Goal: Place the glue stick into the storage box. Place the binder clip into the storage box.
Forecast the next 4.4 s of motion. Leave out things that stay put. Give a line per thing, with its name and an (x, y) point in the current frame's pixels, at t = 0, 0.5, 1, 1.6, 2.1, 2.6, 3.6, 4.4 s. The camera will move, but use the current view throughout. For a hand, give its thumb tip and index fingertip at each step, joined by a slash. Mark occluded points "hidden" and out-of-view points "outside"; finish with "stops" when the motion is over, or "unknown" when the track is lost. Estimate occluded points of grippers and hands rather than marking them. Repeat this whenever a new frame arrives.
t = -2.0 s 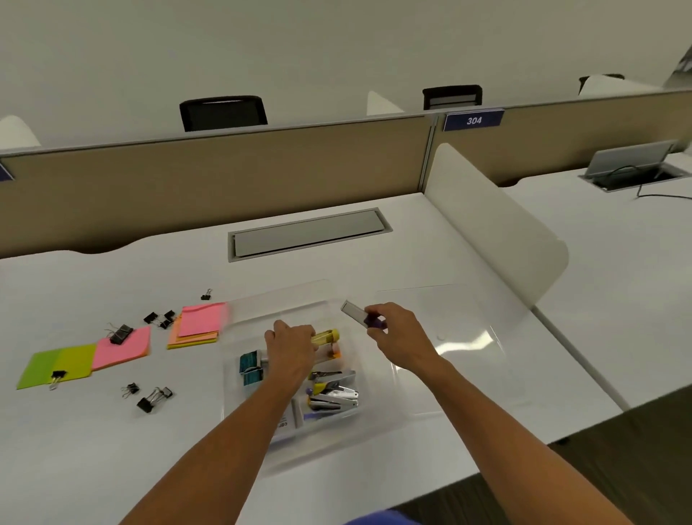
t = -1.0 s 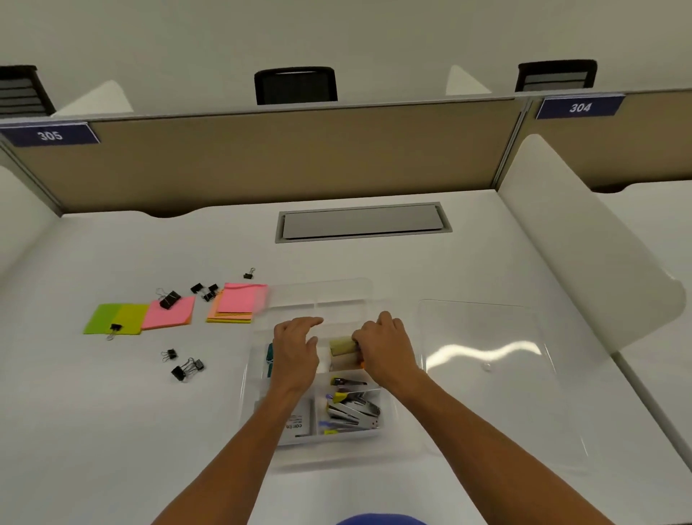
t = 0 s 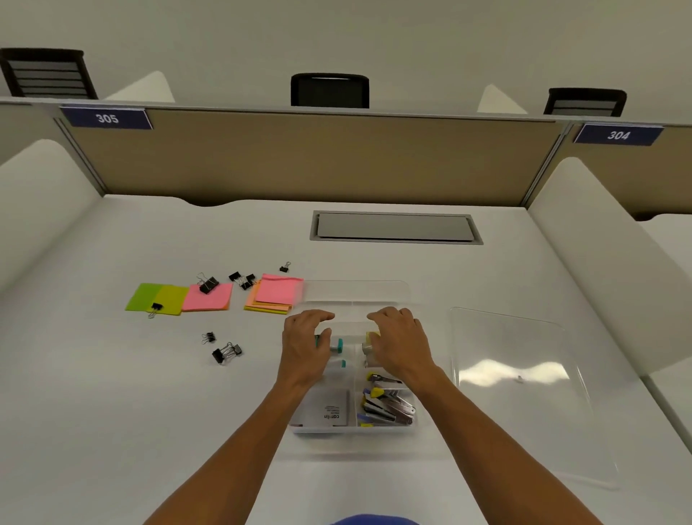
small black binder clip: (157, 307) (157, 307) (157, 307) (157, 307) (154, 304) (166, 320) (233, 318) (367, 306)
bunch of black binder clips: (224, 351) (224, 351) (224, 351) (224, 351) (217, 353) (209, 355) (260, 333) (389, 313)
left hand: (327, 330)/(332, 315) (276, 334)/(276, 317) (200, 344)/(199, 321) (160, 335)/(147, 311) (168, 319)/(162, 300) (167, 322)/(168, 316) (225, 306)/(236, 303) (357, 271)/(364, 290)
right hand: (373, 334)/(370, 313) (298, 321)/(298, 302) (233, 333)/(238, 299) (206, 367)/(228, 329) (203, 358)/(208, 329) (199, 349)/(201, 344) (249, 326)/(242, 314) (408, 284)/(389, 297)

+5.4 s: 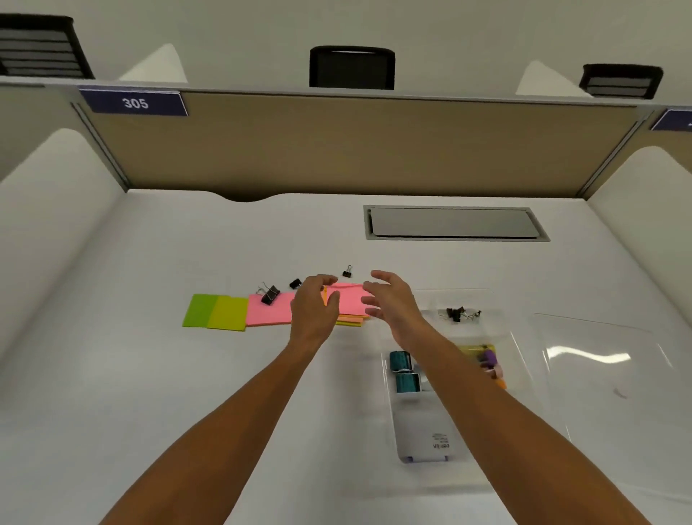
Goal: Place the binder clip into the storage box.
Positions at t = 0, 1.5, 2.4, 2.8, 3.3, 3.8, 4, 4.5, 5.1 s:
large black binder clip: (270, 294) (263, 270) (298, 264) (379, 271) (447, 299) hidden hidden hidden hidden
bunch of small black binder clips: (295, 284) (294, 288) (331, 279) (421, 288) (477, 308) (458, 319) stops
left hand: (335, 293)/(334, 278) (275, 280)/(261, 272) (307, 263)/(294, 252) (386, 272)/(391, 286) (447, 305)/(451, 310) (434, 306)/(445, 295) (407, 287)/(416, 276) (346, 293)/(345, 278) (334, 310)/(330, 284)
right hand: (364, 285)/(369, 274) (298, 299)/(296, 285) (321, 284)/(325, 277) (416, 288)/(418, 283) (469, 311)/(478, 307) (473, 302)/(479, 289) (450, 286)/(456, 271) (367, 273)/(364, 259) (351, 275)/(348, 274)

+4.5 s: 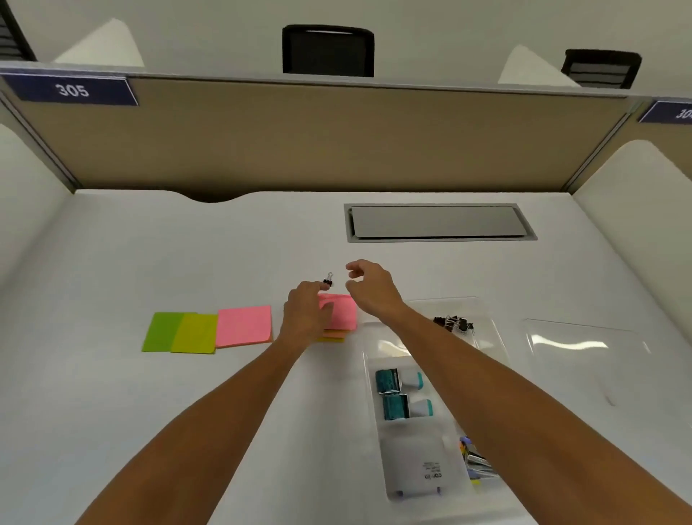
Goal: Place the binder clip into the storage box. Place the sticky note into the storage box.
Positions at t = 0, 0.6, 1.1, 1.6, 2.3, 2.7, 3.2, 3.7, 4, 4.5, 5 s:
small black binder clip: (328, 281) (325, 283) (352, 267) (430, 293) hidden hidden hidden hidden hidden hidden hidden
pink sticky note: (339, 312) (321, 314) (318, 318) (308, 308) (399, 333) (392, 338) stops
left hand: (329, 305)/(327, 288) (316, 325)/(311, 295) (302, 306)/(304, 307) (282, 301)/(289, 311) (381, 314)/(389, 308) (375, 312)/(383, 298) (320, 316)/(326, 306) (288, 311)/(285, 301) (265, 319)/(261, 304) (259, 340)/(249, 305) (258, 346)/(253, 299)
right hand: (351, 284)/(348, 267) (334, 283)/(330, 281) (349, 270)/(343, 266) (434, 292)/(428, 282) (481, 333)/(474, 319) (466, 323)/(459, 309) (389, 314)/(380, 303) (306, 310)/(300, 291) (298, 315)/(293, 288) (309, 336)/(299, 299) (303, 351)/(305, 308)

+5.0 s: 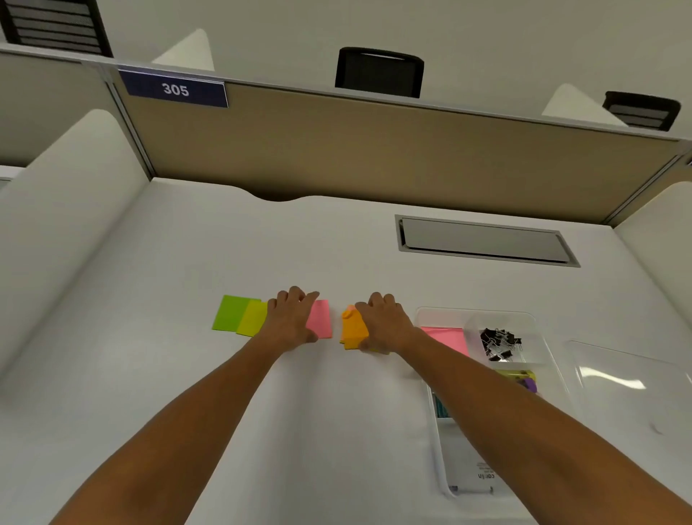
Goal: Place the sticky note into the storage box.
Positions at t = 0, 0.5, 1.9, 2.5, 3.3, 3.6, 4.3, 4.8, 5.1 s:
pink sticky note: (317, 319) (316, 324) (464, 351) (448, 351) hidden hidden hidden hidden hidden
orange sticky note: (355, 328) (354, 329) (544, 346) (484, 334) (445, 345) stops
peach and orange sticky notes: hidden hidden (383, 335) (383, 335) (383, 335) (383, 335) (352, 345) (349, 374) (357, 386)
yellow sticky note: (253, 318) (253, 318) (253, 318) (253, 318) (253, 318) (253, 318) (282, 328) (306, 372) (311, 374)
green sticky note: (230, 313) (230, 313) (230, 313) (230, 313) (230, 313) (230, 313) (251, 317) (282, 346) (285, 351)
left hand: (316, 337)/(314, 293) (304, 321)/(308, 312) (447, 330)/(458, 326) (418, 334)/(434, 319) (346, 330)/(361, 313) (321, 336)/(327, 311) (296, 328)/(283, 332) (318, 383)/(297, 348) (315, 378)/(299, 361)
right hand: (359, 346)/(361, 307) (361, 340)/(359, 316) (561, 338)/(556, 328) (500, 325)/(488, 308) (453, 327)/(438, 311) (407, 318)/(399, 302) (358, 365)/(364, 329) (356, 395)/(357, 349) (358, 395)/(360, 356)

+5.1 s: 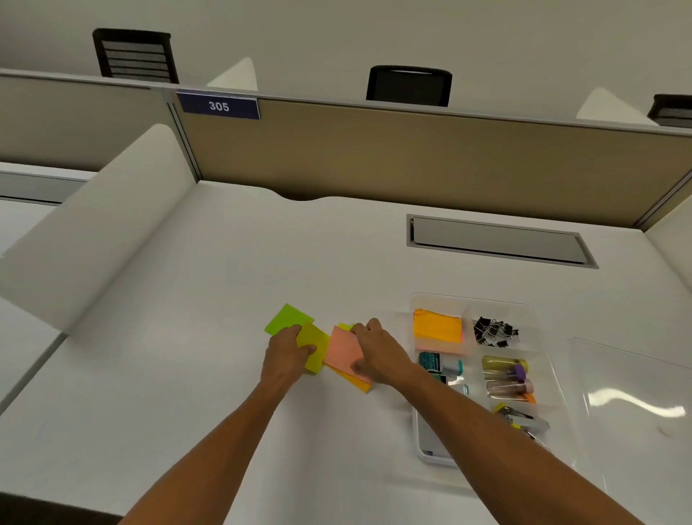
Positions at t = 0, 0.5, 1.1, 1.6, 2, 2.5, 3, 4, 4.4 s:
peach and orange sticky notes: (345, 352) (364, 334) (461, 296) (498, 296) (496, 299) (459, 302) (435, 321) (419, 332) (427, 332)
yellow sticky note: (311, 345) (312, 328) (395, 302) (448, 312) (446, 326) (445, 329) hidden hidden hidden
left hand: (313, 347)/(302, 332) (313, 326)/(308, 330) (385, 301)/(376, 283) (438, 304)/(436, 287) (428, 318)/(433, 301) (430, 309)/(435, 290) (402, 297)/(407, 284) (398, 297)/(400, 286) (351, 296)/(353, 285)
right hand: (350, 365)/(355, 332) (371, 341)/(378, 344) (472, 297)/(481, 281) (519, 297)/(518, 290) (517, 298)/(517, 289) (482, 300)/(475, 292) (462, 310)/(450, 309) (433, 312)/(425, 302) (397, 306)/(391, 290)

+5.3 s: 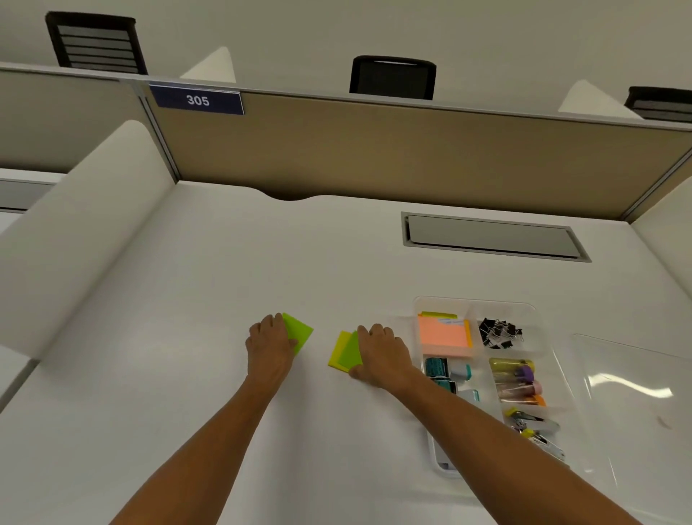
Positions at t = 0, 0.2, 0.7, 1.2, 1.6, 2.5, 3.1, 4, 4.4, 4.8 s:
green sticky note: (294, 332) (299, 339) (301, 340) (329, 320) (380, 300) (453, 326) (453, 337) (453, 337) hidden hidden
green and yellow sticky notes: (347, 353) (348, 357) (352, 359) (377, 361) (450, 329) (547, 337) (523, 341) (468, 314) (447, 325) (445, 329)
left hand: (293, 339)/(278, 320) (298, 342)/(282, 319) (301, 345)/(288, 317) (318, 314)/(321, 317) (369, 296)/(366, 270) (437, 315)/(444, 304) (453, 310)/(456, 305) (446, 344)/(435, 318) (464, 371)/(450, 336) (460, 371)/(450, 339)
right hand: (349, 370)/(363, 332) (347, 374)/(366, 338) (355, 368)/(363, 338) (370, 360)/(383, 351) (427, 323)/(441, 310) (539, 341)/(545, 328) (518, 342)/(520, 325) (474, 304)/(451, 290) (456, 324)/(436, 309) (453, 328)/(443, 308)

